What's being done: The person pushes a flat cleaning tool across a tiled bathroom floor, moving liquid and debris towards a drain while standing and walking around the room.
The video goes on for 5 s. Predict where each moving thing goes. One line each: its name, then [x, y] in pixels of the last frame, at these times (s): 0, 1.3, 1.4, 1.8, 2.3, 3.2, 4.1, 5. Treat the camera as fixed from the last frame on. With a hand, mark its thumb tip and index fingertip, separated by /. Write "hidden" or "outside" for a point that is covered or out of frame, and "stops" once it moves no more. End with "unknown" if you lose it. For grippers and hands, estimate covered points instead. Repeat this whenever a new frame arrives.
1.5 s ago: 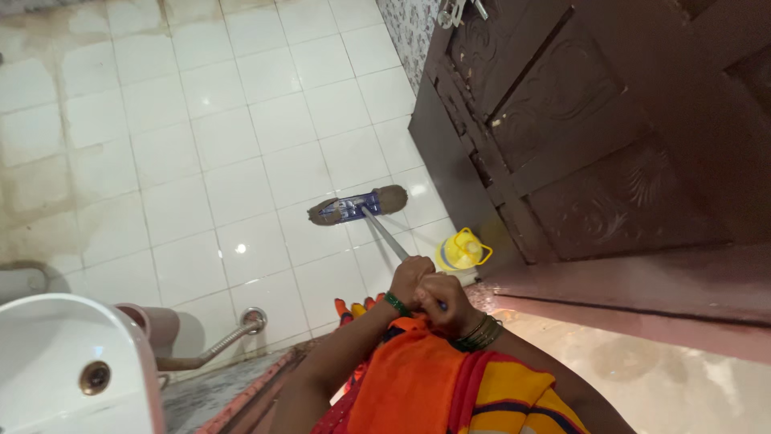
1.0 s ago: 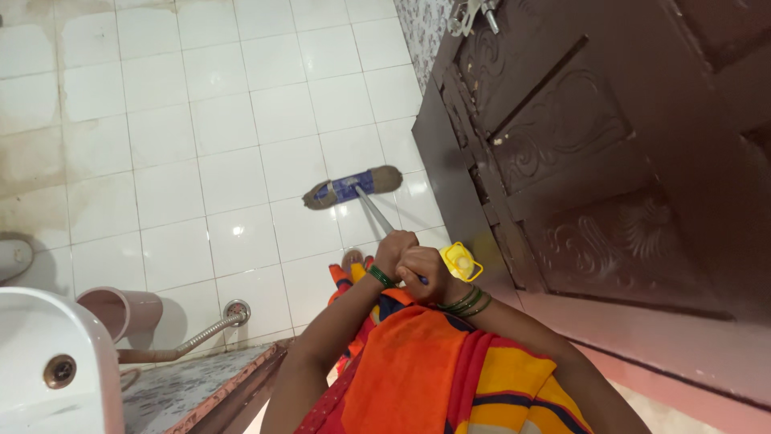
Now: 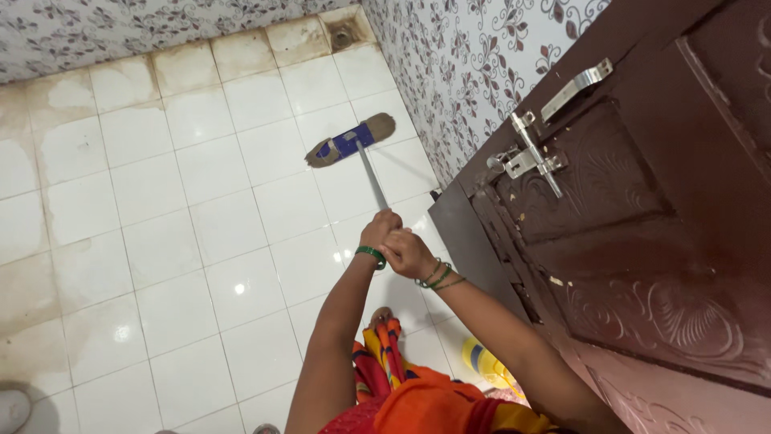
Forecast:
flat mop with blue and brown head and grey handle: [358, 143] [319, 184] [310, 164] [291, 201] [311, 295] [235, 162] [367, 307] [205, 294]
left hand: [408, 229]/[398, 228] [389, 250]/[386, 250] [369, 233]/[369, 232] [380, 264]/[377, 266] [421, 349]/[412, 352] [335, 220]/[325, 225] [453, 389]/[450, 377] [301, 337]/[300, 333]
right hand: [381, 247]/[391, 251] [379, 269]/[383, 273] [358, 252]/[361, 253] [372, 289]/[377, 291] [417, 387]/[425, 394] [313, 256]/[317, 253] outside [289, 389]/[290, 383]

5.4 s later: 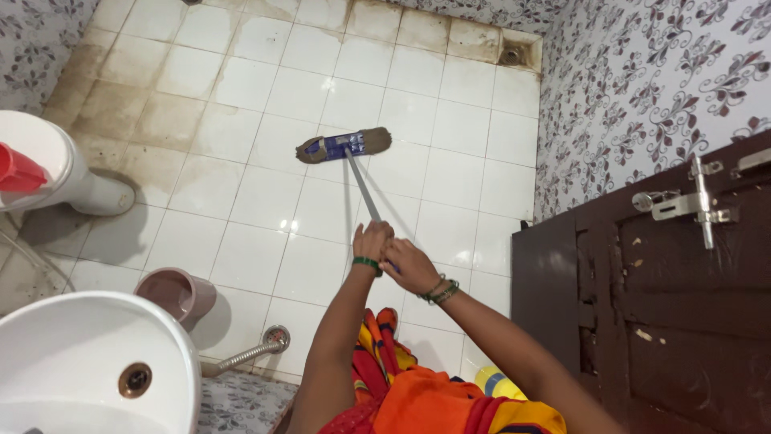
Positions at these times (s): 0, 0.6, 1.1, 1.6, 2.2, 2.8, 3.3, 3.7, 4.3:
flat mop with blue and brown head and grey handle: [347, 149] [358, 328] [315, 265] [285, 169] [426, 259] [504, 366] [501, 278] [500, 352] outside
left hand: [392, 238]/[390, 237] [473, 397]/[466, 389] [410, 342]/[408, 339] [369, 241]/[365, 243] [475, 361]/[477, 357] outside [495, 393]/[497, 389] outside outside
right hand: [380, 268]/[386, 262] outside [420, 378]/[416, 382] [364, 281]/[369, 279] [481, 421]/[485, 418] outside outside outside outside

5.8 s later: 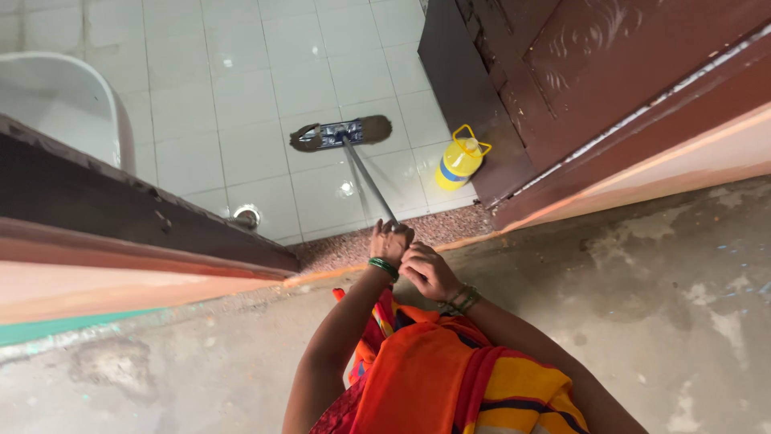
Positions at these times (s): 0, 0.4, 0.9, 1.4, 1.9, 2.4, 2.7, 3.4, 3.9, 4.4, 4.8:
flat mop with blue and brown head and grey handle: [345, 137] [375, 216] [343, 183] [275, 82] [329, 157] [408, 219] [404, 127] [394, 47] [420, 135] [417, 179] [377, 120]
left hand: [407, 241]/[408, 237] [488, 297]/[482, 285] [434, 273]/[430, 264] [344, 175]/[344, 170] [432, 260]/[430, 256] [527, 290]/[513, 290] [474, 221]/[467, 219] [439, 148]/[447, 146] [495, 231]/[487, 222] [524, 257]/[515, 249] [468, 196]/[459, 191]
right hand: [404, 269]/[406, 272] [505, 316]/[499, 321] [432, 295]/[432, 297] [334, 201]/[338, 198] [435, 292]/[437, 290] [535, 335]/[531, 332] [465, 250]/[470, 249] [422, 176]/[425, 180] [496, 236]/[491, 238] [543, 269]/[529, 269] [469, 196]/[460, 196]

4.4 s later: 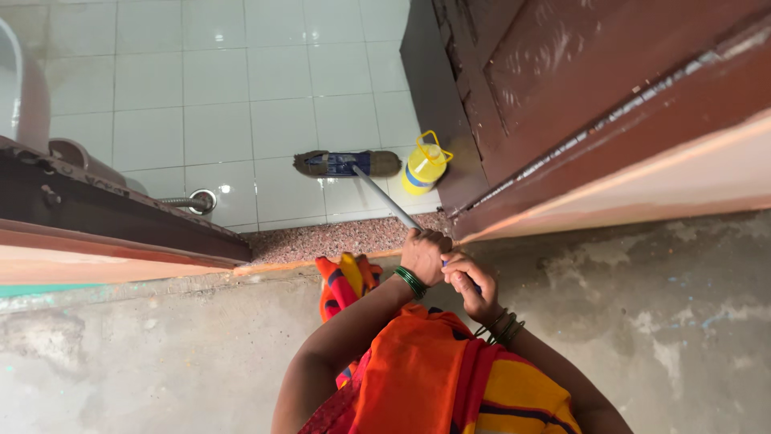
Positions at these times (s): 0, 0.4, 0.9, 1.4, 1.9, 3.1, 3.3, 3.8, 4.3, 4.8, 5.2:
flat mop with blue and brown head and grey handle: [354, 168] [325, 105] [286, 28] [293, 99] [256, 78] [241, 92] [249, 104] [180, 25] outside [340, 26] [373, 80]
left hand: [452, 260]/[445, 251] [409, 194]/[402, 189] [342, 132]/[342, 129] [426, 187]/[405, 179] [380, 161]/[369, 152] [357, 159]/[352, 154] [347, 163]/[347, 154] [263, 123]/[252, 110] [277, 74]/[262, 64] [381, 125]/[373, 125] [445, 172]/[437, 171]
right hand: [457, 270]/[446, 268] [398, 189]/[390, 188] [324, 121]/[320, 121] [417, 165]/[409, 174] [364, 140]/[356, 148] [345, 156]/[344, 164] [332, 167]/[338, 173] [236, 134]/[245, 133] [246, 86]/[251, 90] [351, 120]/[357, 130] [441, 155]/[434, 163]

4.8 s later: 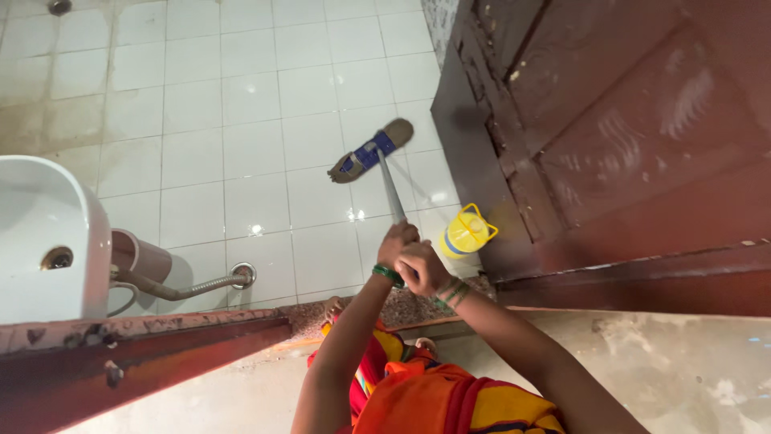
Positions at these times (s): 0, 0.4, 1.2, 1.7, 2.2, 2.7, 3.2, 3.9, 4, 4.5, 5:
flat mop with blue and brown head and grey handle: [377, 152] [420, 224] [368, 104] [378, 199] [358, 283] [267, 152] [247, 142] [295, 294] [286, 278] [214, 145] [237, 150]
left hand: [425, 241]/[416, 240] [508, 310]/[497, 305] [414, 199]/[415, 197] [465, 300]/[457, 299] [493, 361]/[485, 344] [358, 235]/[357, 229] [340, 233]/[339, 233] [438, 330]/[424, 327] [421, 321]/[410, 318] [303, 195]/[291, 201] [317, 211]/[313, 211]
right hand: [397, 264]/[404, 270] [514, 336]/[505, 340] [400, 213]/[398, 212] [466, 328]/[463, 332] [513, 407]/[493, 399] [336, 248]/[338, 250] [318, 253]/[328, 257] [425, 381]/[414, 381] [405, 369]/[398, 368] [278, 229]/[288, 227] [290, 232]/[304, 236]

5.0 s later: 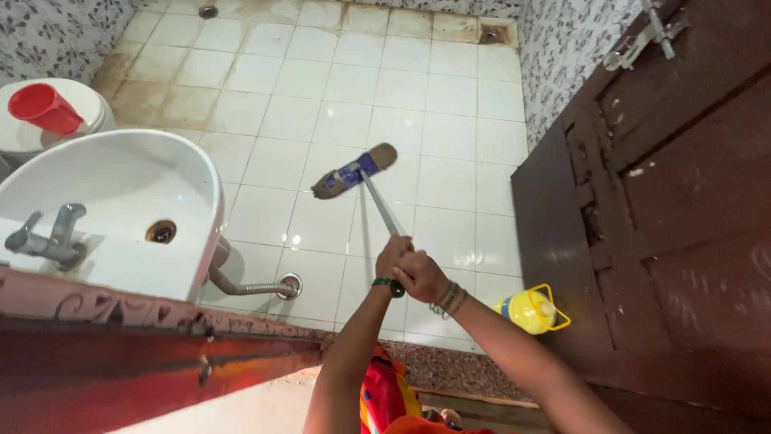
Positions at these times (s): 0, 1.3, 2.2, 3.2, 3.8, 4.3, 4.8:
flat mop with blue and brown head and grey handle: [361, 172] [399, 202] [309, 230] [372, 327] [342, 246] [403, 385] [490, 400]
left hand: [414, 251]/[409, 249] [446, 306]/[436, 304] [422, 304]/[416, 300] [505, 424]/[493, 405] [420, 357]/[418, 353] outside outside
right hand: [395, 269]/[406, 277] [425, 335]/[423, 334] [421, 326]/[420, 326] outside [411, 405]/[414, 396] outside outside

